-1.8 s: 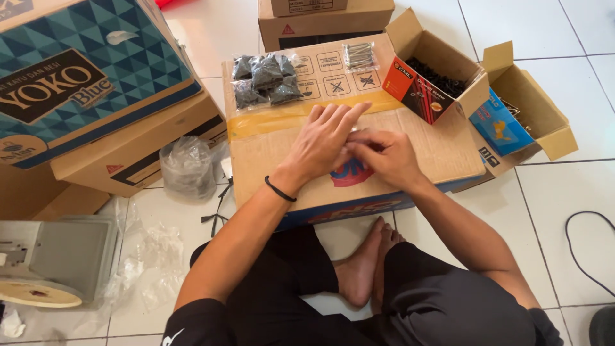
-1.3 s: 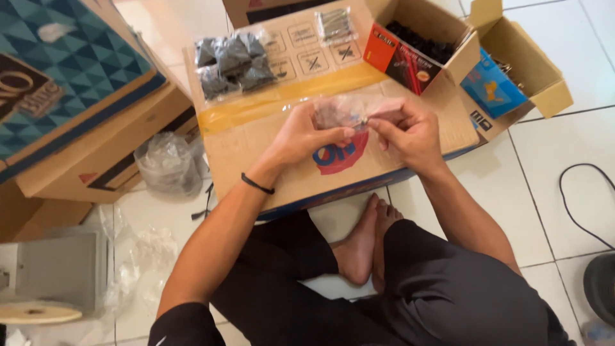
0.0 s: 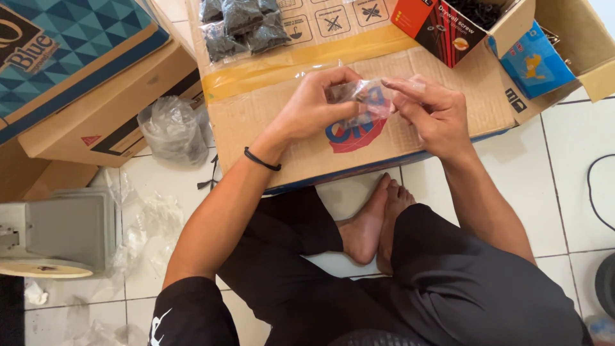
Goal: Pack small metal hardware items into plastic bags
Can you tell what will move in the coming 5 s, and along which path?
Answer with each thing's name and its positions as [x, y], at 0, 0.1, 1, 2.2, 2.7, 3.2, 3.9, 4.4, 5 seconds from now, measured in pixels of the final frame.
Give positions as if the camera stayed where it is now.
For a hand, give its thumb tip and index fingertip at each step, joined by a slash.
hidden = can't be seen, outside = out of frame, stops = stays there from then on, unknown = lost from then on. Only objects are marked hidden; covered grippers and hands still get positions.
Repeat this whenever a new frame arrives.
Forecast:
clear plastic bag of screws: [361, 99] [361, 100] [371, 88] [383, 87] [377, 93] [376, 95] [380, 96] [387, 94] [381, 91]
long metal screw: hidden hidden hidden hidden hidden hidden [599, 22] [434, 91] [430, 73]
left hand: [367, 109]/[365, 96] [368, 106]/[364, 94] [353, 85]/[350, 76] [354, 88]/[351, 74] [349, 92]/[347, 77] [351, 92]/[350, 77] [352, 94]/[352, 79] [354, 92]/[354, 73] [353, 92]/[353, 69]
right hand: [393, 97]/[385, 81] [394, 97]/[385, 81] [410, 87]/[408, 68] unknown

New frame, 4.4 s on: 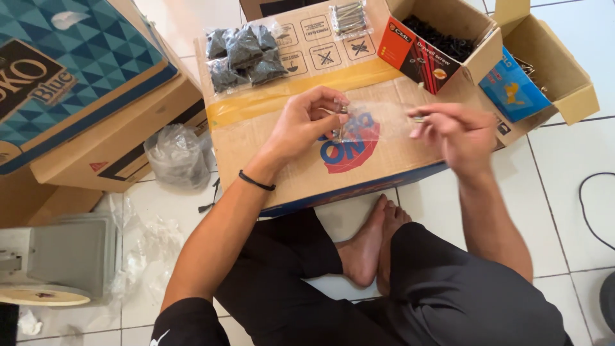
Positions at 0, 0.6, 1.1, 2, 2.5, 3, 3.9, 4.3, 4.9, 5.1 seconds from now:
clear plastic bag of screws: [377, 120] [371, 118] [368, 97] [370, 130] [373, 131] [375, 131] [368, 136] [371, 127] [366, 124] [364, 119]
long metal screw: [419, 117] [414, 101] [413, 94] [373, 119] [374, 117] hidden hidden hidden hidden hidden
left hand: [347, 119]/[346, 102] [346, 119]/[345, 99] [338, 104]/[332, 83] [347, 119]/[346, 96] [358, 133]/[354, 102] [356, 120]/[353, 98] [356, 123]/[354, 105] [355, 123]/[349, 92] [350, 121]/[344, 90] [347, 118]/[340, 84]
right hand: [430, 114]/[420, 106] [419, 118]/[410, 104] [418, 123]/[422, 89] [372, 159]/[366, 136] [365, 160]/[365, 135] [375, 157]/[373, 126] [370, 166]/[365, 142] [376, 159]/[367, 128] [373, 161]/[367, 127] [366, 151]/[363, 117]

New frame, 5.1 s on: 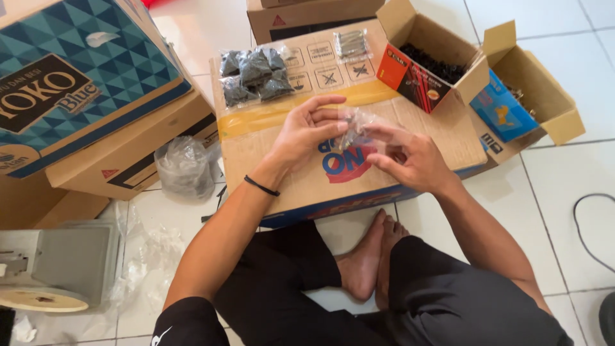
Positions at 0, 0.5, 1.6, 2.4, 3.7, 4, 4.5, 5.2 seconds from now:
clear plastic bag of screws: [365, 131] [370, 135] [365, 144] [363, 137] [371, 139] [375, 139] stops
left hand: [349, 130]/[343, 98] [348, 132]/[340, 98] [354, 142]/[352, 119] [351, 149]/[355, 130] [349, 137]/[349, 121] [349, 138]/[350, 126] stops
right hand: [367, 160]/[364, 129] [367, 159]/[359, 134] [371, 155]/[359, 150] [391, 145]/[372, 147] [413, 146]/[403, 133] [554, 62]/[548, 55] [512, 106]/[512, 94] [518, 113]/[514, 105]

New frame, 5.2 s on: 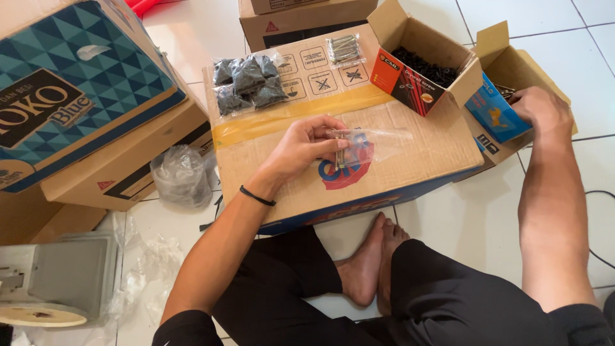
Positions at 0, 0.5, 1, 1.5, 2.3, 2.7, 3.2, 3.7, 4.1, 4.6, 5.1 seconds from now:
clear plastic bag of screws: [370, 145] [369, 145] [367, 141] [372, 143] [373, 142] [372, 142] [367, 145] [366, 149] [364, 151] [353, 150] [361, 151]
long metal screw: hidden hidden [550, 71] [445, 115] [431, 117] [396, 140] [377, 150] [359, 141] hidden hidden hidden
left hand: [345, 144]/[346, 133] [344, 144]/[344, 134] [343, 141]/[343, 128] [346, 142]/[344, 129] [350, 143]/[346, 124] [348, 142]/[345, 123] [350, 143]/[346, 124] [351, 148]/[348, 128] [356, 157]/[354, 127] [355, 154]/[354, 131] [357, 157]/[359, 134]
right hand: [511, 113]/[508, 105] [515, 116]/[508, 108] [552, 67]/[556, 68] [451, 124]/[452, 101] [437, 118]/[450, 109] [419, 128]/[412, 123] [391, 149]/[392, 139] [377, 164]/[368, 141] [368, 173]/[358, 141] [388, 155]/[368, 142] [404, 150]/[381, 132]

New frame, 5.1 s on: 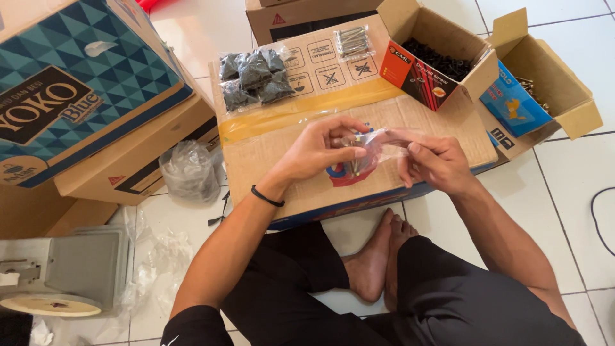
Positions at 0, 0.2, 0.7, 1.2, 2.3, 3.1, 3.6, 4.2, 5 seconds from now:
left hand: [363, 154]/[365, 130] [361, 160]/[365, 144] [359, 153]/[362, 135] [361, 142]/[362, 137] [355, 146]/[355, 137] [355, 146]/[356, 141] [354, 134]/[357, 134] [351, 135]/[354, 132] [354, 146]/[350, 144]
right hand: [411, 146]/[388, 128] [417, 138]/[391, 117] [414, 140]/[390, 121] [409, 146]/[387, 128] [409, 143]/[387, 130] [404, 148]/[385, 135] [404, 142]/[382, 128] [404, 140]/[385, 132] [539, 80]/[523, 83]

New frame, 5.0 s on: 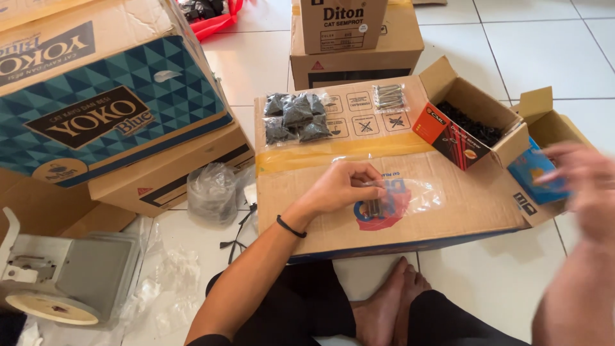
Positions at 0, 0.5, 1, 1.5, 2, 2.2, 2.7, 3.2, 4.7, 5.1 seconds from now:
long metal screw: hidden hidden hidden [550, 163] [458, 190] [462, 197] [459, 190] [456, 182] [406, 197] hidden
left hand: [384, 193]/[380, 190] [379, 193]/[379, 188] [380, 193]/[378, 186] [385, 192]/[383, 188] [384, 193]/[383, 188] [385, 192]/[384, 189] [381, 176]/[383, 189] [383, 177]/[384, 190] [382, 189]/[383, 181] [384, 191]/[384, 184]
right hand: [568, 157]/[551, 156] [534, 151]/[533, 146] [547, 155]/[551, 149] [552, 169]/[556, 159] [461, 190]/[467, 181] [471, 198]/[477, 195] [468, 204]/[462, 175] [452, 187]/[463, 166] [415, 192]/[422, 180] [404, 189]/[412, 180]

